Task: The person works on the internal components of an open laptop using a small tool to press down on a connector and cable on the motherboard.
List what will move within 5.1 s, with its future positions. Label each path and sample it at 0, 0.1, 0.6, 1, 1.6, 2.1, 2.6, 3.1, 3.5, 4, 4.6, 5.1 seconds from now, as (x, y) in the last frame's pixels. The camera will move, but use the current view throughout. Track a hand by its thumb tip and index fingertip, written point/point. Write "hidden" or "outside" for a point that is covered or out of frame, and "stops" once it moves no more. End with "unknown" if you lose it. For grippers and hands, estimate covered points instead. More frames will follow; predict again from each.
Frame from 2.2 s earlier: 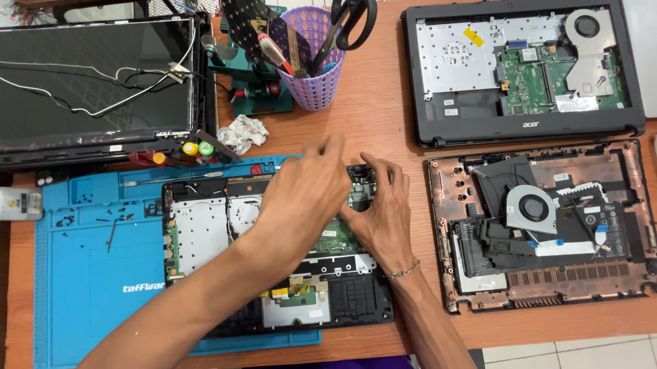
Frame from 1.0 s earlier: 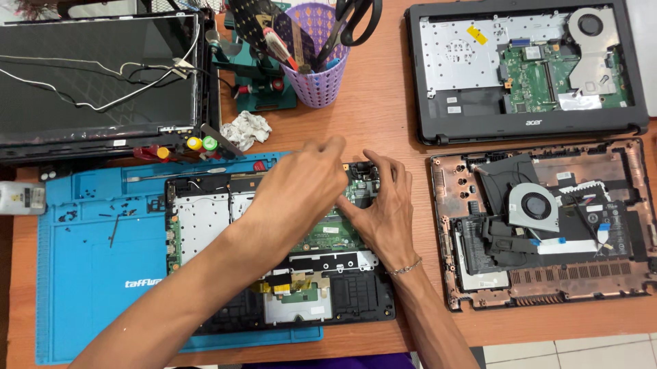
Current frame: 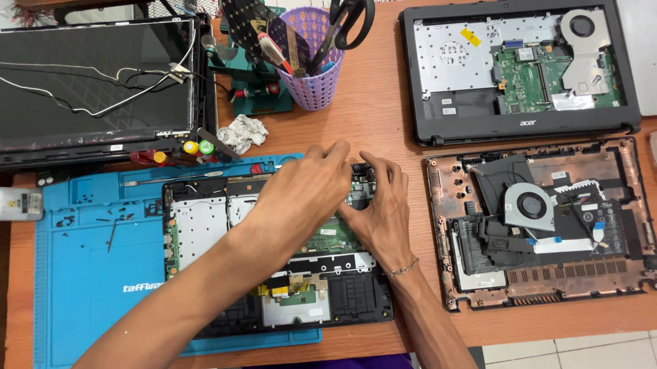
green-handled precision screwdriver: hidden hidden hidden hidden (288, 182) (199, 228) (134, 276) (76, 303) (64, 297) (70, 301) (131, 287) (203, 270)
left hand: (314, 189)/(325, 171) (310, 188)/(315, 176) (328, 181)/(334, 165) (323, 184)/(325, 172) (285, 189)/(283, 177) (202, 235)/(198, 225) (139, 273)/(135, 271) (78, 303)/(74, 302) (66, 300)/(63, 299) (70, 306)/(67, 303) (130, 293)/(123, 286) (196, 282)/(192, 270)
right hand: (332, 202)/(362, 153) (331, 201)/(363, 153) (331, 201)/(363, 152) (331, 201)/(362, 152) (328, 206)/(357, 159) (321, 210)/(320, 189) (280, 220)/(286, 213) (160, 260)/(157, 244) (118, 268)/(108, 249) (105, 275)/(102, 251) (182, 257)/(186, 249) (260, 260)/(258, 250)

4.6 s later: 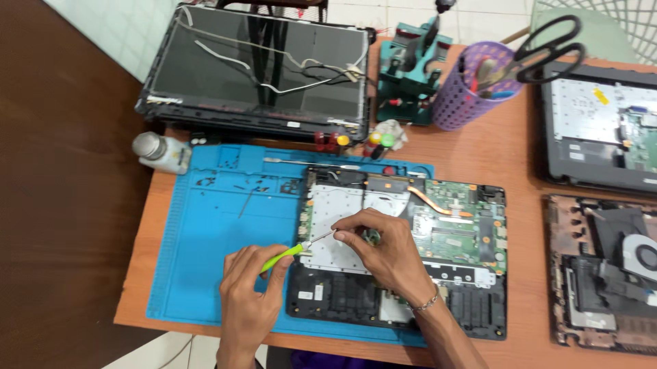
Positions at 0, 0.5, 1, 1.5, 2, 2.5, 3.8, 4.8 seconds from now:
green-handled precision screwdriver: (291, 252) (368, 251) (432, 225) (450, 216) (451, 218) hidden hidden hidden
left hand: (290, 257)/(283, 249) (361, 260)/(358, 248) (427, 234)/(417, 231) (438, 221)/(437, 219) (436, 224)/(439, 219) (442, 219)/(441, 217) (439, 225)/(446, 220) (442, 231)/(453, 220)
right hand: (337, 235)/(337, 229) (407, 254)/(405, 245) (462, 238)/(466, 208) (460, 232)/(462, 220) stops

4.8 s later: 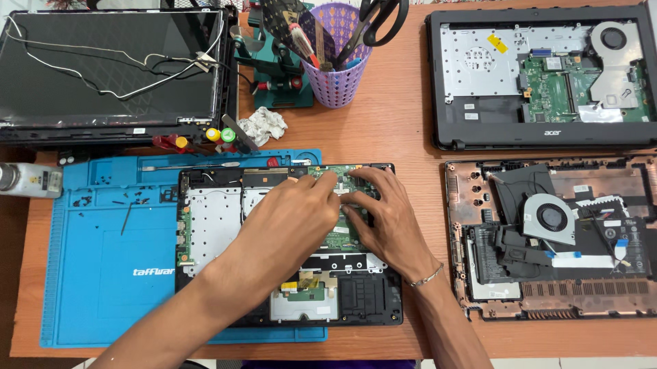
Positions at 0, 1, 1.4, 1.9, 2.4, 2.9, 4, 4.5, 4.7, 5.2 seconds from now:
left hand: (306, 218)/(316, 205) (305, 215)/(315, 201) (296, 218)/(306, 202) (295, 208)/(301, 200) (325, 205)/(310, 204) (329, 206)/(312, 203) (323, 207)/(332, 200) (329, 203)/(337, 197) (332, 202)/(338, 197) (347, 207)/(351, 201)
right hand: (346, 213)/(345, 198) (348, 208)/(362, 169) (347, 208)/(361, 169) (345, 213)/(354, 177) (345, 217)/(346, 206) (346, 216)/(348, 204) (382, 187)/(393, 155) stops

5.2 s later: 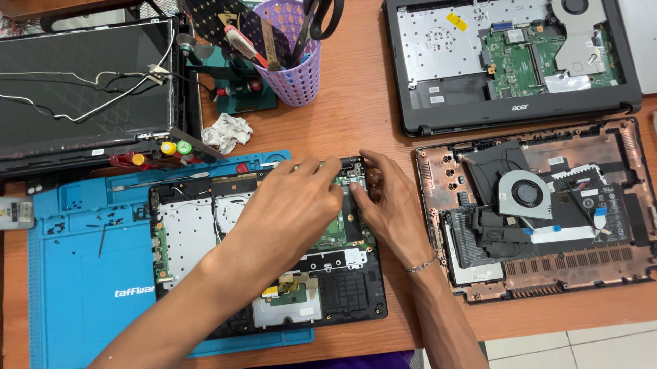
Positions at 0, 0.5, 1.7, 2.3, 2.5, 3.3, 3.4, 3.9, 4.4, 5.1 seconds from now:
green-handled precision screwdriver: hidden hidden (180, 263) (102, 298) (78, 289) (74, 257) (75, 257) (70, 268) (68, 264) (65, 261)
left hand: (312, 209)/(316, 203) (304, 208)/(314, 191) (178, 269)/(169, 266) (97, 302)/(100, 299) (74, 296)/(80, 294) (76, 266)/(72, 258) (74, 266)/(72, 260) (63, 274)/(71, 271) (61, 271)/(67, 269) (57, 268)/(66, 264)
right hand: (352, 182)/(363, 149) (353, 183)/(362, 151) (239, 254)/(246, 244) (147, 262)/(152, 253) (133, 247)/(131, 240) (127, 237)/(115, 223) (127, 237)/(117, 223) (114, 240)/(112, 222) (127, 240)/(125, 234) (110, 238)/(106, 218)

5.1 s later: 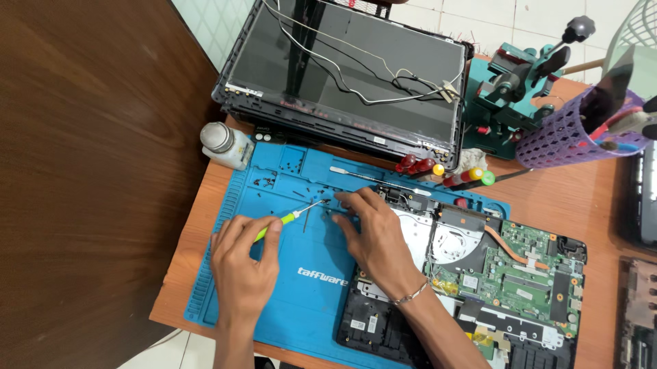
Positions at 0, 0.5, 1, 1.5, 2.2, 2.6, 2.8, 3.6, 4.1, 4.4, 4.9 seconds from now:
green-handled precision screwdriver: (283, 220) (319, 243) (373, 247) (326, 285) (336, 284) (343, 287) (347, 288) (433, 303) (479, 310) (508, 312) (526, 277)
left hand: (279, 225)/(278, 223) (315, 247)/(311, 243) (367, 251)/(361, 249) (323, 287)/(316, 284) (332, 286)/(325, 284) (339, 289)/(333, 285) (341, 289)/(336, 285) (427, 302)/(422, 296) (476, 313)/(469, 302) (503, 315)/(495, 303) (521, 282)/(510, 274)
right hand: (335, 219)/(336, 198) (363, 235)/(365, 222) (422, 249)/(421, 237) (403, 276)/(401, 261) (386, 279)/(383, 262) (382, 282)/(383, 271) (384, 282)/(386, 274) (475, 308)/(486, 298) (516, 325)/(526, 316) (533, 325)/(543, 313) (536, 285)/(539, 271)

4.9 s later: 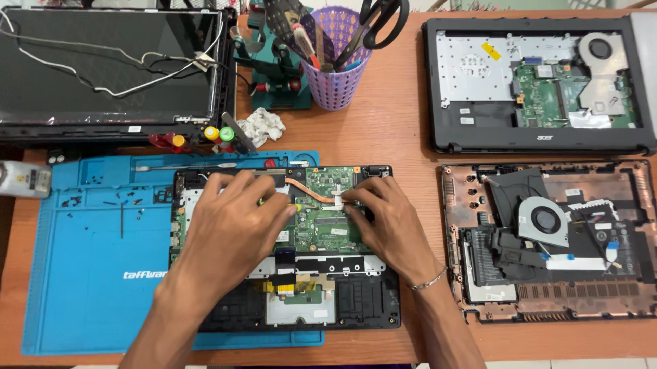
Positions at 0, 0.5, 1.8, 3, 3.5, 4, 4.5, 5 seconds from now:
green-handled precision screwdriver: (296, 207) (313, 210) (313, 212) (311, 208) (306, 204) (310, 203) hidden hidden
left hand: (290, 213)/(279, 209) (306, 216)/(295, 210) (306, 219)/(298, 212) (305, 215)/(297, 207) (300, 210)/(291, 204) (307, 209)/(301, 199) (299, 219)/(311, 204) (303, 208)/(309, 199)
right hand: (347, 210)/(345, 196) (337, 222)/(342, 204) (342, 219)/(346, 208) (337, 222)/(340, 203) (347, 212)/(345, 203) stops

